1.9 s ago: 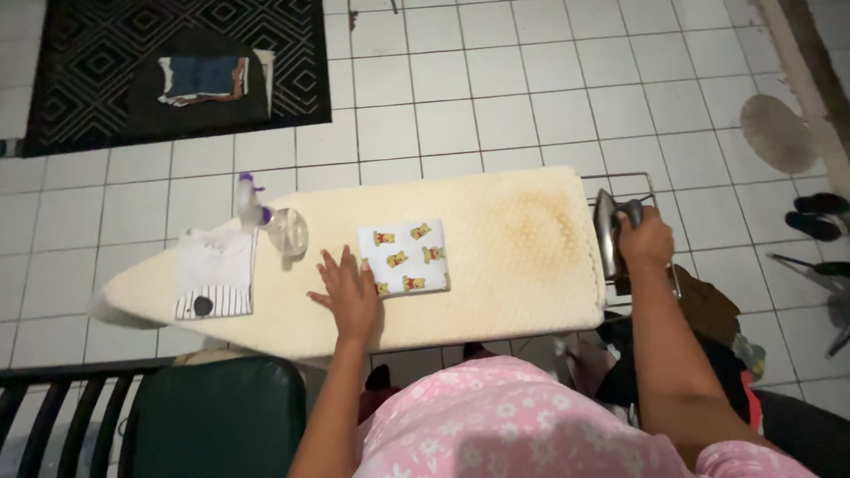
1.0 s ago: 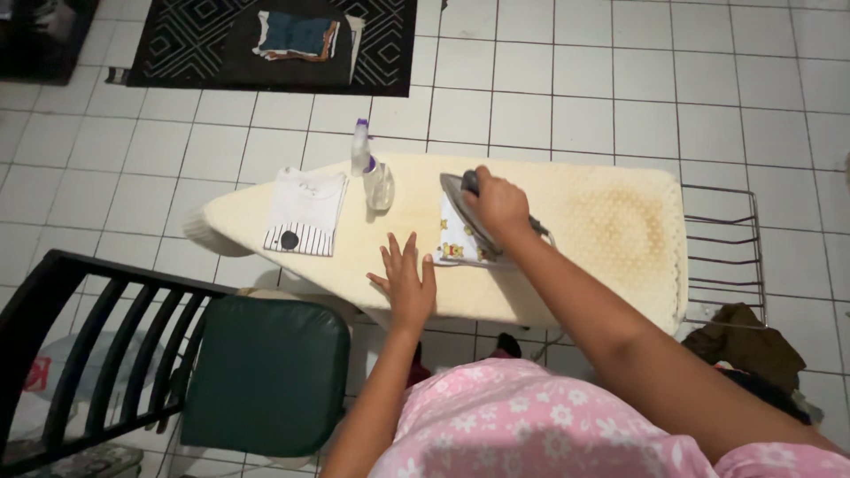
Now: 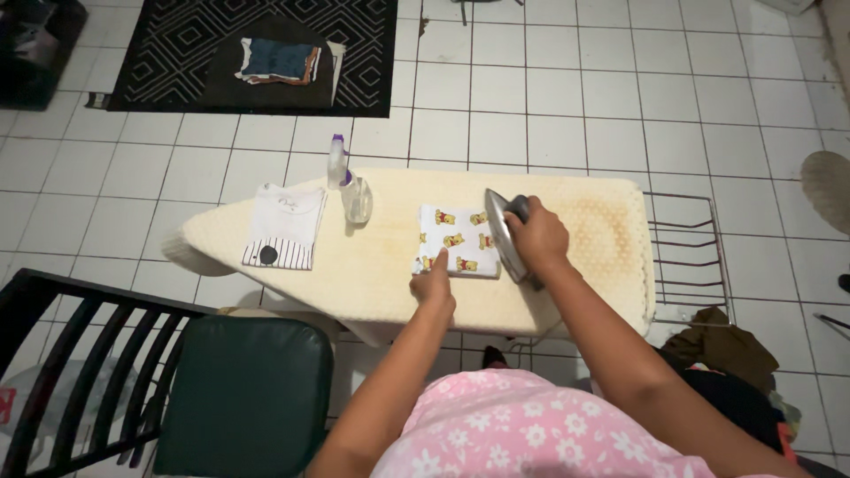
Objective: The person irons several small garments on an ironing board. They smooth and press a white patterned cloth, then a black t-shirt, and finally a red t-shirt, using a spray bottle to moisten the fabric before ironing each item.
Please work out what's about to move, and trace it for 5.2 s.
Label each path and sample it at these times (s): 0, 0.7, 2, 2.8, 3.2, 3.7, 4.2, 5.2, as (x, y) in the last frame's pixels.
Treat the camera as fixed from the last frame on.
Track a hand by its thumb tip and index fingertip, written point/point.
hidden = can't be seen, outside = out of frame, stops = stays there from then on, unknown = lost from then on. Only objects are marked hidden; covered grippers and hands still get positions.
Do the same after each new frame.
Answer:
grey clothes iron: (510, 235) (682, 282) (536, 259) (783, 240) (712, 253) (586, 231) stops
white bear-print shirt: (457, 242) (472, 232) (475, 255) (480, 259) (452, 248) (360, 247) (278, 262) (268, 233)
left hand: (443, 252)/(432, 259) (480, 268)/(495, 255) (423, 245)/(424, 228) (452, 242)/(457, 241) (409, 258)/(423, 246) (324, 271)/(340, 247) (263, 282)/(280, 258) (258, 255)/(260, 246)
right hand: (506, 216)/(526, 208) (558, 238)/(578, 238) (517, 234)/(538, 226) (683, 234)/(711, 239) (663, 241)/(693, 247) (578, 235)/(594, 224) (326, 262)/(328, 250) (313, 253)/(327, 230)

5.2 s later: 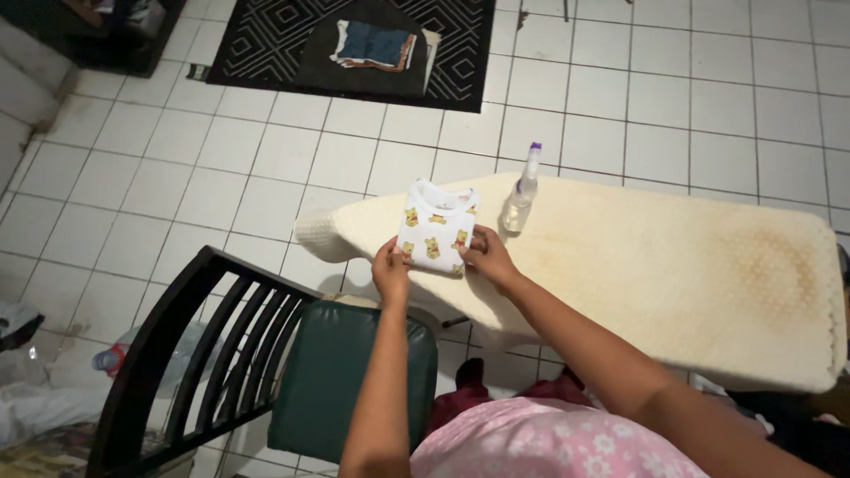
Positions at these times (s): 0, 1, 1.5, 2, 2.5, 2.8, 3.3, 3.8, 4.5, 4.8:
white bear-print shirt: (437, 228) (503, 240) stops
left hand: (397, 248)/(397, 239) (645, 317)/(661, 312) (656, 322)/(675, 311) (661, 326)/(673, 313) (723, 387)/(742, 363) (831, 433)/outside (821, 447)/(845, 429) (843, 443)/outside outside outside
right hand: (463, 250)/(471, 227) (715, 354)/(721, 344) (731, 378)/(733, 371) (724, 370)/(736, 381) (782, 384)/(776, 389) (842, 408)/(843, 406) (782, 447)/(800, 439) (804, 436)/(804, 437) outside outside

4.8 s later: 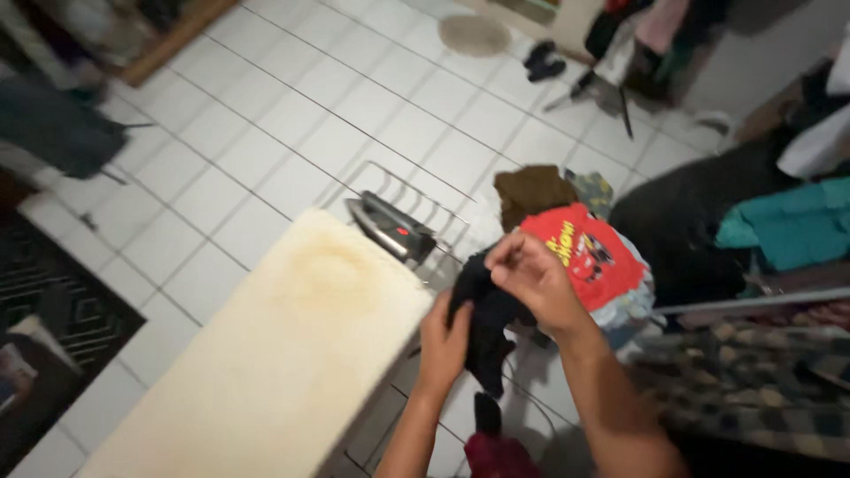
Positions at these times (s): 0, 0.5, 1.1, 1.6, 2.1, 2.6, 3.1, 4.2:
black t-shirt: (487, 316) outside outside outside outside outside outside outside
left hand: (468, 304)/(466, 287) (329, 335)/(354, 315) (274, 344)/(269, 336) (291, 330)/(257, 325) (224, 349)/(214, 338) outside (239, 438)/(229, 429) (255, 446)/(240, 449)
right hand: (493, 273)/(498, 260) (369, 337)/(375, 314) (228, 264)/(221, 249) (143, 240)/(137, 226) (165, 185)/(186, 180) (171, 110)/(164, 125) (374, 233)/(380, 237) (378, 247)/(373, 231)

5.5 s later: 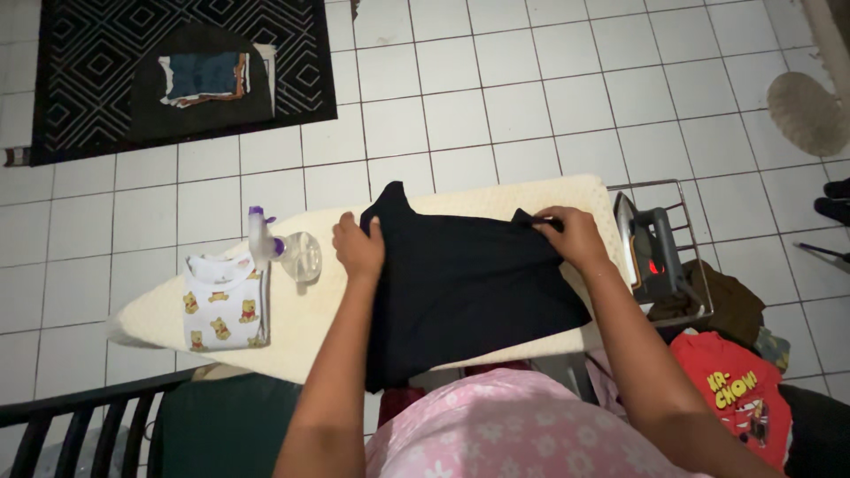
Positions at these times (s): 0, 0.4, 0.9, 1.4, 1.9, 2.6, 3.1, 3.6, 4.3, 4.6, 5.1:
black t-shirt: (465, 285) (460, 285) (461, 269) (451, 270) (451, 281) (453, 280) (447, 285) (452, 284) (455, 274) (458, 275) (463, 282)
left hand: (375, 220)/(353, 214) (359, 213)/(353, 211) (366, 211)/(349, 185) (374, 318)/(360, 319) (354, 335)/(346, 338) (351, 325)/(340, 312) (552, 356)/(561, 332) (574, 349)/(580, 344) (419, 217)/(417, 197) (401, 200)/(403, 199) (451, 257)/(424, 225)
right hand: (533, 229)/(539, 213) (571, 196)/(557, 206) (537, 192)/(547, 187) (540, 286)/(557, 268) (575, 308)/(584, 303) (552, 289)/(570, 289) (530, 202)/(544, 203) (547, 177)/(551, 176) (492, 252)/(490, 231) (520, 246)/(533, 212) (478, 261)/(474, 225)

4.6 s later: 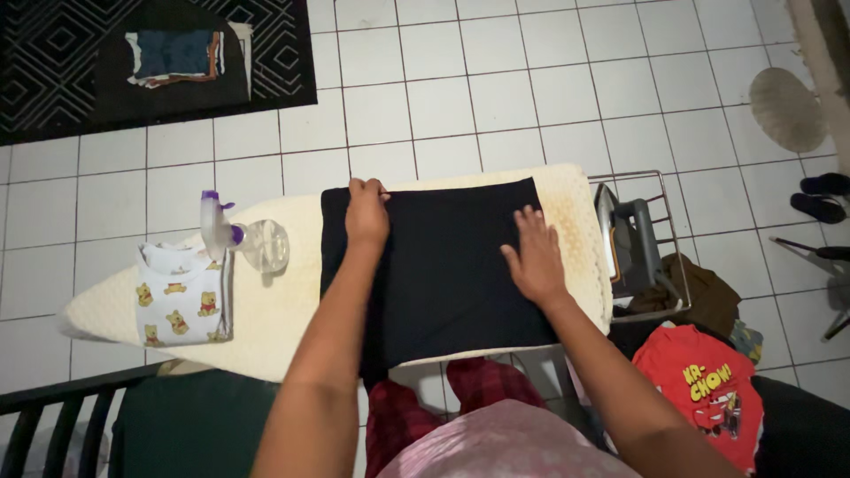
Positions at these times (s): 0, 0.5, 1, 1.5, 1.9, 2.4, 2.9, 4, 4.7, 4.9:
black t-shirt: (438, 272) (443, 280) (443, 280) (443, 280) (443, 280) (443, 280) (443, 280) (428, 288) (405, 334) (405, 334)
left hand: (380, 194)/(381, 192) (430, 255)/(403, 221) (341, 263)/(320, 257) (378, 303)/(358, 279) (378, 317)/(362, 291) (375, 320)/(359, 294) (374, 320)/(357, 295) (360, 350)/(344, 342) (354, 324)/(339, 301) (371, 324)/(335, 292)
right hand: (502, 246)/(516, 211) (458, 260)/(455, 223) (455, 308)/(451, 275) (453, 411)/(435, 379) outside/(412, 442) outside outside/(439, 465) (536, 322)/(562, 326) (480, 306)/(491, 274) (478, 312)/(495, 275)

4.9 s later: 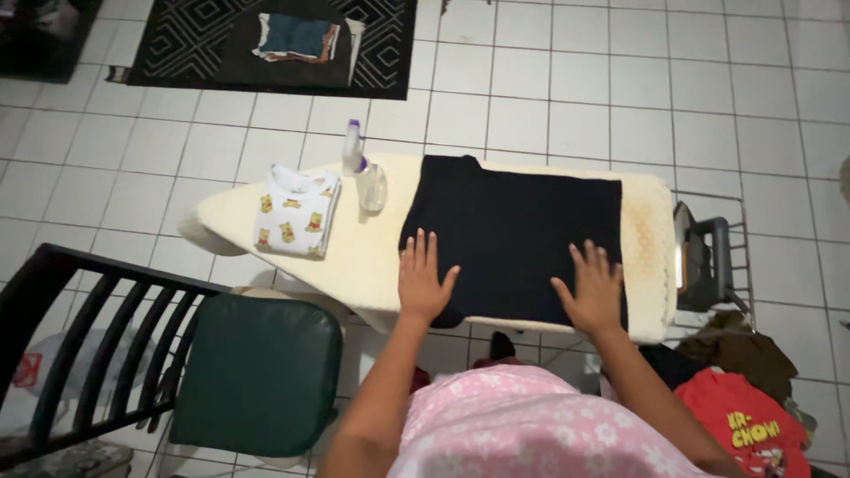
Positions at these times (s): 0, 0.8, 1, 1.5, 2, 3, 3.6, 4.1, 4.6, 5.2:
grey clothes iron: (701, 259) (701, 259) (701, 259) (701, 259) (701, 259) (701, 259) (701, 259) (707, 250) (545, 277) (539, 224)
clear spray bottle with purple nozzle: (365, 174) (411, 180) (493, 219) (582, 346) (670, 376) (385, 172) (366, 182) stops
left hand: (456, 268)/(430, 234) (444, 287)/(422, 242) (446, 288)/(422, 242) (372, 258)/(362, 234) (375, 250)/(368, 231) (399, 273)/(395, 253) (415, 267)/(414, 246) (411, 262)/(400, 244) (403, 253)/(395, 254) (402, 254)/(398, 258)
right hand: (554, 278)/(576, 245) (402, 144)/(405, 133) (501, 169)/(491, 165) (554, 296)/(555, 311) (661, 320)/(648, 325) (359, 169)/(381, 128) (661, 217)/(694, 199) (712, 226)/(741, 229) (525, 281)/(549, 267) (528, 221)/(552, 212)

